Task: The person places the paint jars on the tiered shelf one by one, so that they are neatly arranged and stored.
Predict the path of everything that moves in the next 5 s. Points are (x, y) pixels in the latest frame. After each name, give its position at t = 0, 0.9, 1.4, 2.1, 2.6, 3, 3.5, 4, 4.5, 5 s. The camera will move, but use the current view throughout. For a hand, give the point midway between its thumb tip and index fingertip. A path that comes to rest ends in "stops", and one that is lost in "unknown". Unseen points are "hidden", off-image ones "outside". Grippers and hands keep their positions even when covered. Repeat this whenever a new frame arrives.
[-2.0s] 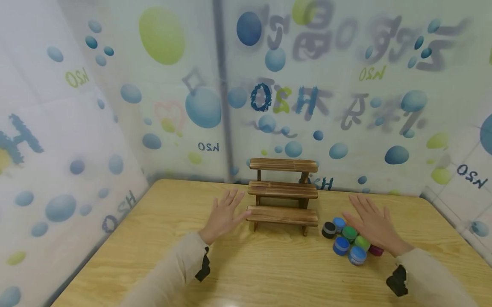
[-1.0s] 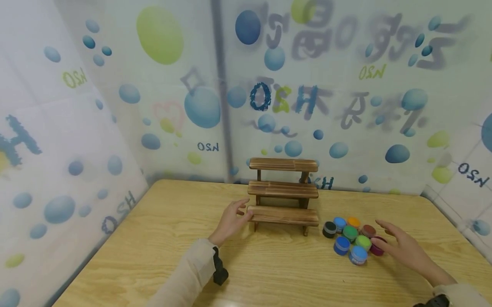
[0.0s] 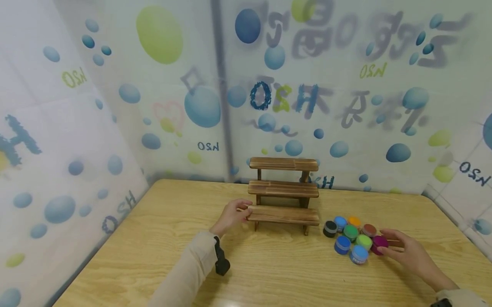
magenta paint jar: (379, 245) (378, 244) (385, 244) (378, 221) (342, 200) (316, 182) (285, 171) (267, 156) (263, 159) (260, 159)
right hand: (375, 240) (371, 243) (380, 242) (375, 219) (336, 199) (310, 181) (278, 168) (261, 155) (256, 157) (255, 156)

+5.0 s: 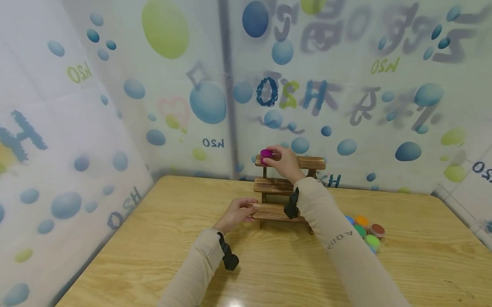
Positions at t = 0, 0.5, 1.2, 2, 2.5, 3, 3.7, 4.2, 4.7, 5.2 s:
right hand: (261, 154) (261, 154) (261, 155) (267, 154) (283, 168) (317, 190) (371, 209) (378, 219) (374, 224) (371, 226)

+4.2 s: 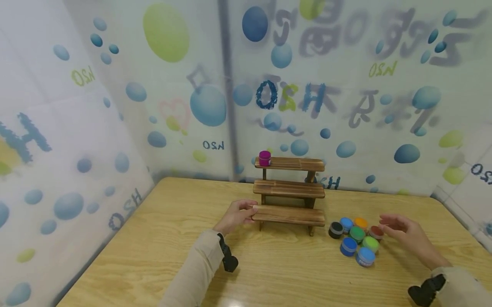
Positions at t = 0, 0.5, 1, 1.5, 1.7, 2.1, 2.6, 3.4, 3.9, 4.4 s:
reddish-brown paint jar: (375, 233) (375, 233) (376, 231) (375, 231) (376, 232) (377, 232) (380, 229) (360, 209) (335, 196) (310, 173)
right hand: (377, 220) (373, 226) (370, 228) (369, 228) (369, 229) (369, 232) (373, 226) (355, 204) (329, 193) (304, 170)

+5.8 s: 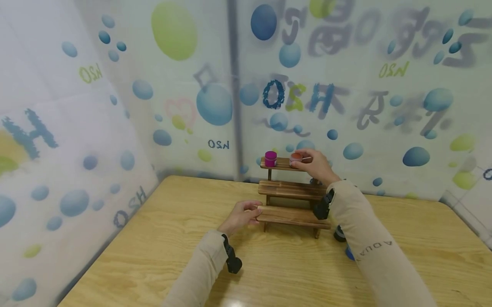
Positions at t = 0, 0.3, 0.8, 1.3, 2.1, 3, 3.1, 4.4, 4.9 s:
right hand: (289, 157) (288, 158) (288, 159) (287, 159) (298, 158) (334, 180) (341, 189) (364, 223) (362, 224)

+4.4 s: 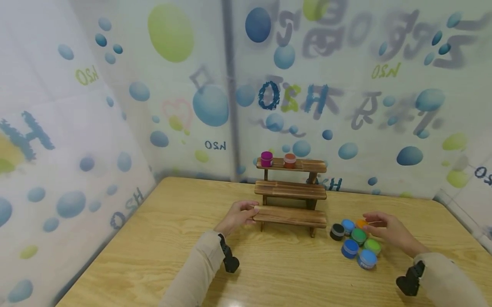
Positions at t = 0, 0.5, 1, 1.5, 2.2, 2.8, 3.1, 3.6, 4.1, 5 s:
orange paint jar: (361, 225) (362, 225) (362, 224) (363, 225) (365, 226) (366, 225) (370, 224) (368, 211) (349, 198) (316, 167)
right hand: (359, 222) (357, 223) (356, 222) (358, 224) (358, 223) (359, 224) (364, 219) (364, 206) (343, 193) (310, 162)

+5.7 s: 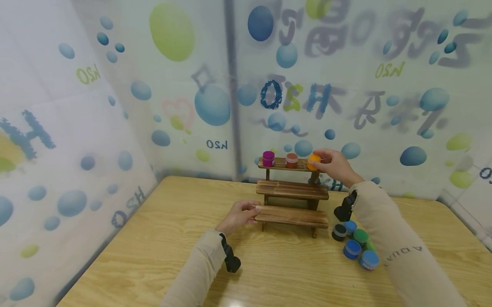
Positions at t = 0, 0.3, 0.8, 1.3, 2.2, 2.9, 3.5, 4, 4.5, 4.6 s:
right hand: (308, 158) (308, 158) (307, 158) (309, 159) (333, 164) (359, 203) (366, 231) (367, 240) stops

